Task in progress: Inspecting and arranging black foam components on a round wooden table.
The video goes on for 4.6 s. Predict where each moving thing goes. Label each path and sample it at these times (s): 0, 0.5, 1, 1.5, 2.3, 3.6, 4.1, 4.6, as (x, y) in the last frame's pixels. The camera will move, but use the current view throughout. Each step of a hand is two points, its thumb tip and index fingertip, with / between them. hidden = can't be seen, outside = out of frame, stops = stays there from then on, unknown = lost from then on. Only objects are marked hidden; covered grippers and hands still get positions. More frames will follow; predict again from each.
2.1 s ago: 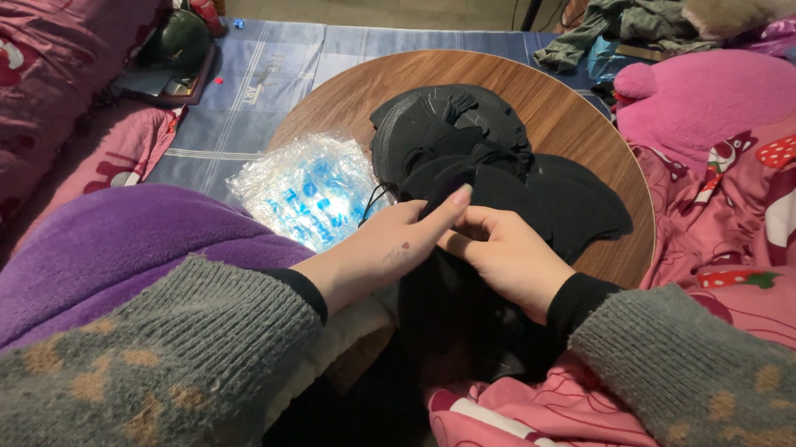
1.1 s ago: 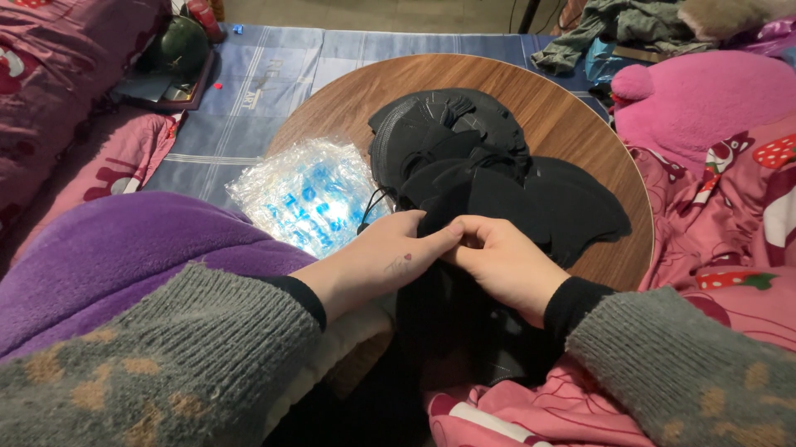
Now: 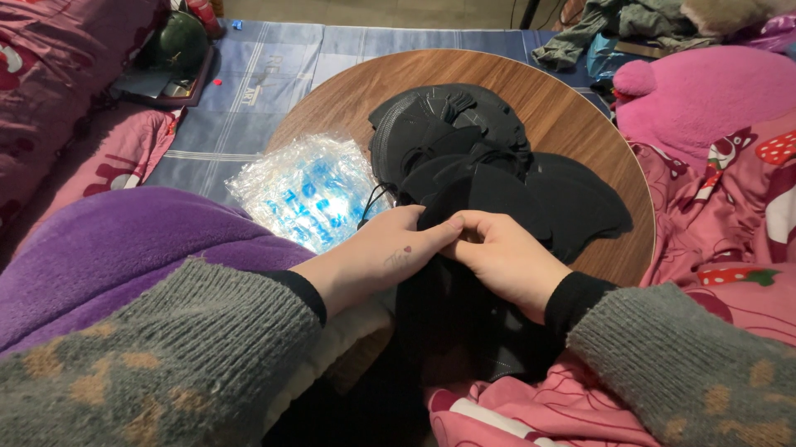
stack of black foam pieces: (443, 263) (442, 269) (443, 269) (446, 249) (460, 223) (460, 199) (462, 204) (459, 206)
left hand: (472, 214)/(435, 219) (472, 212)/(451, 235) (466, 212)/(447, 233) (448, 175)/(458, 223) (438, 174)/(441, 205) (448, 123)/(467, 189) (468, 170)/(474, 215) (456, 171)/(466, 212)
right hand: (434, 239)/(433, 249) (431, 227)/(420, 230) (430, 225)/(421, 232) (439, 207)/(438, 213) (469, 171)/(474, 167) (484, 157)/(486, 151) (485, 154)/(489, 156) (474, 158)/(480, 140)

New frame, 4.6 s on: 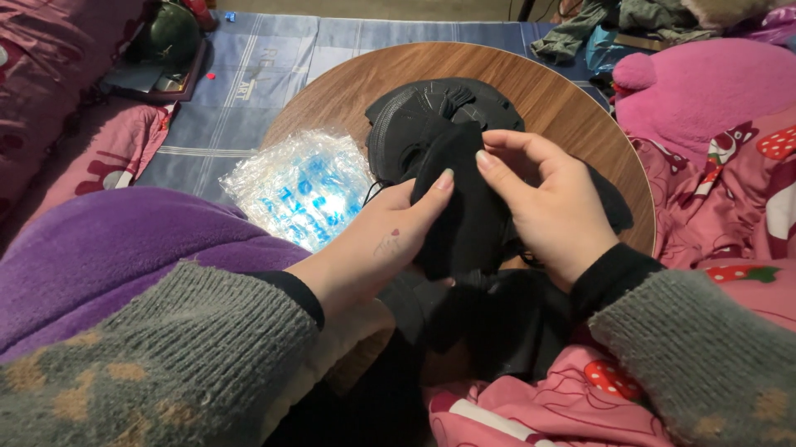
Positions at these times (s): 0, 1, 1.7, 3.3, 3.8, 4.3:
stack of black foam pieces: (460, 205) (462, 213) (463, 225) hidden hidden (437, 245)
left hand: (458, 171)/(467, 211) (501, 224)/(500, 249) (488, 208)/(493, 232) (465, 181)/(486, 204) (461, 168)/(483, 194) (461, 199)/(481, 215)
right hand: (475, 156)/(482, 138) (483, 162)/(482, 153) (471, 167)/(469, 158) (569, 75)/(536, 1) unknown

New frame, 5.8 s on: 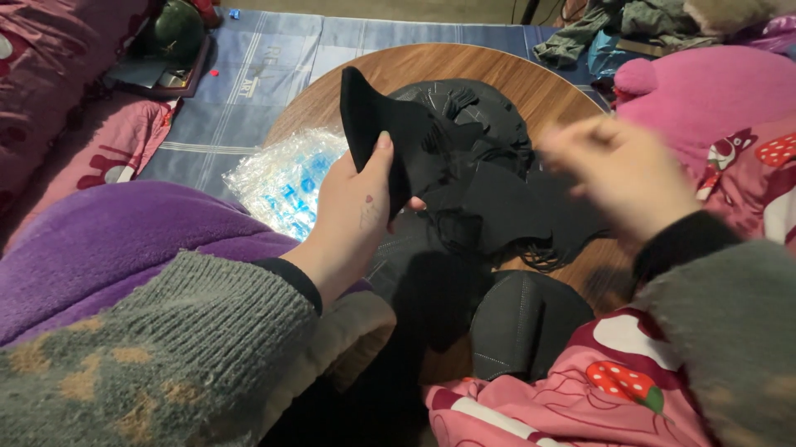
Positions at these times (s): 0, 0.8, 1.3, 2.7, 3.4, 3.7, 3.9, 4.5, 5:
stack of black foam pieces: (383, 137) (386, 143) (429, 166) (418, 158) (402, 146) stops
curved black foam piece: (522, 209) (497, 202) (500, 192) hidden hidden hidden hidden hidden hidden
left hand: (385, 134)/(400, 158) (391, 141)/(401, 164) (453, 167)/(482, 218) (433, 150)/(451, 186) (404, 140)/(420, 181) stops
right hand: (539, 146)/(550, 156) (524, 204)/(547, 189) (536, 141)/(513, 123) (492, 207)/(492, 128) (502, 236)/(524, 202) (490, 241)/(513, 213) (492, 242)/(515, 214) (491, 246)/(513, 222) (489, 237)/(507, 228)

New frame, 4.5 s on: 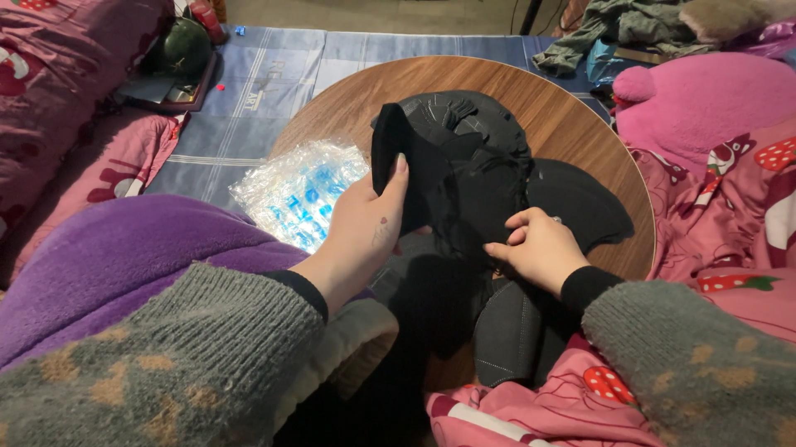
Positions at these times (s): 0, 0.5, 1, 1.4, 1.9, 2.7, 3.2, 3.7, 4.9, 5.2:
stack of black foam pieces: (400, 159) (400, 158) (400, 159) (410, 161) (442, 199) (446, 199) (460, 215) (449, 220) (424, 174) (412, 159)
curved black foam piece: (488, 206) (487, 200) (469, 151) (469, 161) (475, 199) (473, 211) hidden hidden hidden hidden
left hand: (401, 156)/(416, 190) (401, 155)/(414, 189) (406, 151)/(420, 192) (435, 179)/(427, 200) (455, 220)/(444, 223) (428, 154)/(486, 214) (473, 208)/(473, 251) (477, 235)/(479, 257) (429, 154)/(430, 211) (401, 140)/(421, 196)
right hand: (491, 252)/(512, 228) (488, 243)/(507, 234) (467, 192)/(492, 182) (435, 224)/(457, 214) (479, 181)/(499, 150) (487, 172)/(490, 161) (481, 175)/(480, 163) (452, 201)/(444, 159) (477, 207)/(479, 190) (513, 187)/(528, 175)

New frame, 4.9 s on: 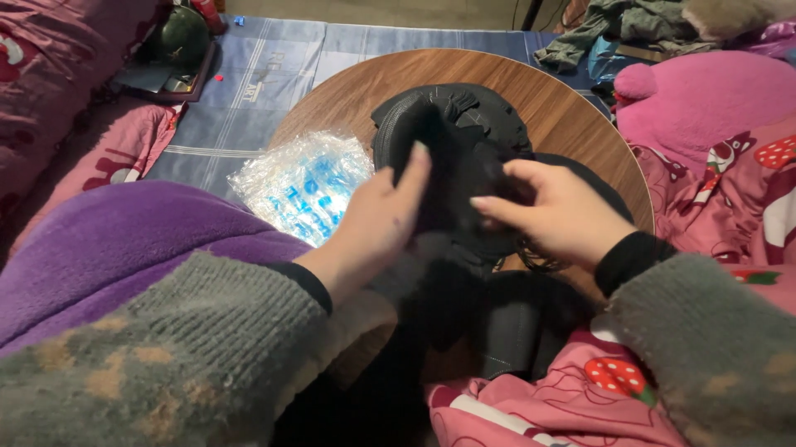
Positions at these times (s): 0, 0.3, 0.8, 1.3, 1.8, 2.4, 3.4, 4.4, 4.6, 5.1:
stack of black foam pieces: (425, 168) (414, 152) (411, 155) (411, 159) (412, 161) (413, 163) (418, 172) stops
curved black foam piece: (582, 180) (582, 180) (582, 180) (566, 185) (561, 204) (559, 204) (554, 175) (545, 260) (543, 259) (537, 210)
left hand: (430, 146)/(430, 205) (403, 132)/(421, 190) (403, 136)/(416, 182) (405, 141)/(414, 185) (406, 143)/(418, 198) (409, 147)/(417, 197) (414, 151)/(428, 208) (411, 156)/(409, 195) (412, 158)/(411, 195) (416, 157)/(423, 213)
right hand: (477, 202)/(479, 185) (513, 182)/(528, 171) (526, 240)/(558, 197) (540, 223)/(544, 211) (563, 220)/(592, 200) (557, 225)/(590, 207) (567, 126)/(590, 109) (550, 228)/(576, 218) (547, 231)/(571, 224) (545, 159)/(554, 155)

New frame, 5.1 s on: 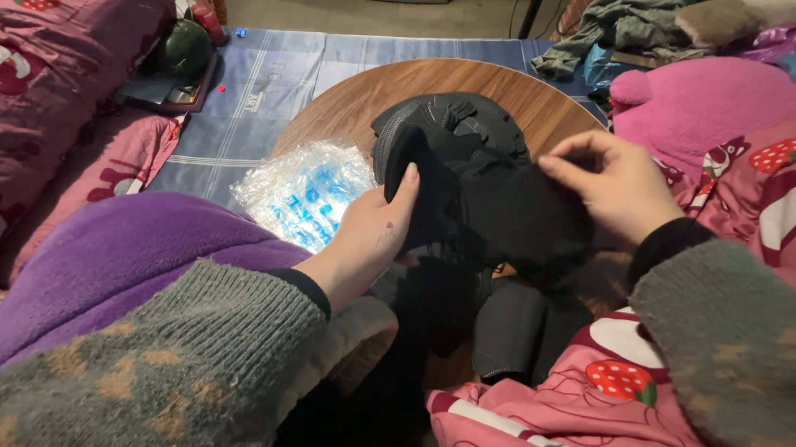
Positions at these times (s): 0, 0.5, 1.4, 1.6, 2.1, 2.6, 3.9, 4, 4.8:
stack of black foam pieces: (420, 180) (441, 204) (430, 191) (432, 202) (440, 211) (456, 215) (455, 243) stops
curved black foam piece: (529, 217) (503, 223) (499, 196) (494, 203) (473, 215) hidden hidden hidden hidden
left hand: (416, 164)/(423, 219) (459, 196)/(451, 238) (452, 173)/(447, 212) (469, 174)/(459, 218) (475, 187)/(462, 226) (472, 195)/(462, 236) (482, 217)/(457, 251) (475, 221)/(448, 253) (470, 219)/(441, 243)
right hand: (543, 164)/(552, 161) (501, 184)/(506, 170) (518, 151)/(529, 147) (504, 160)/(514, 155) (482, 182)/(487, 174) (476, 187)/(480, 180) (474, 205)/(474, 199) (472, 213)/(471, 207) (470, 215)/(466, 212)

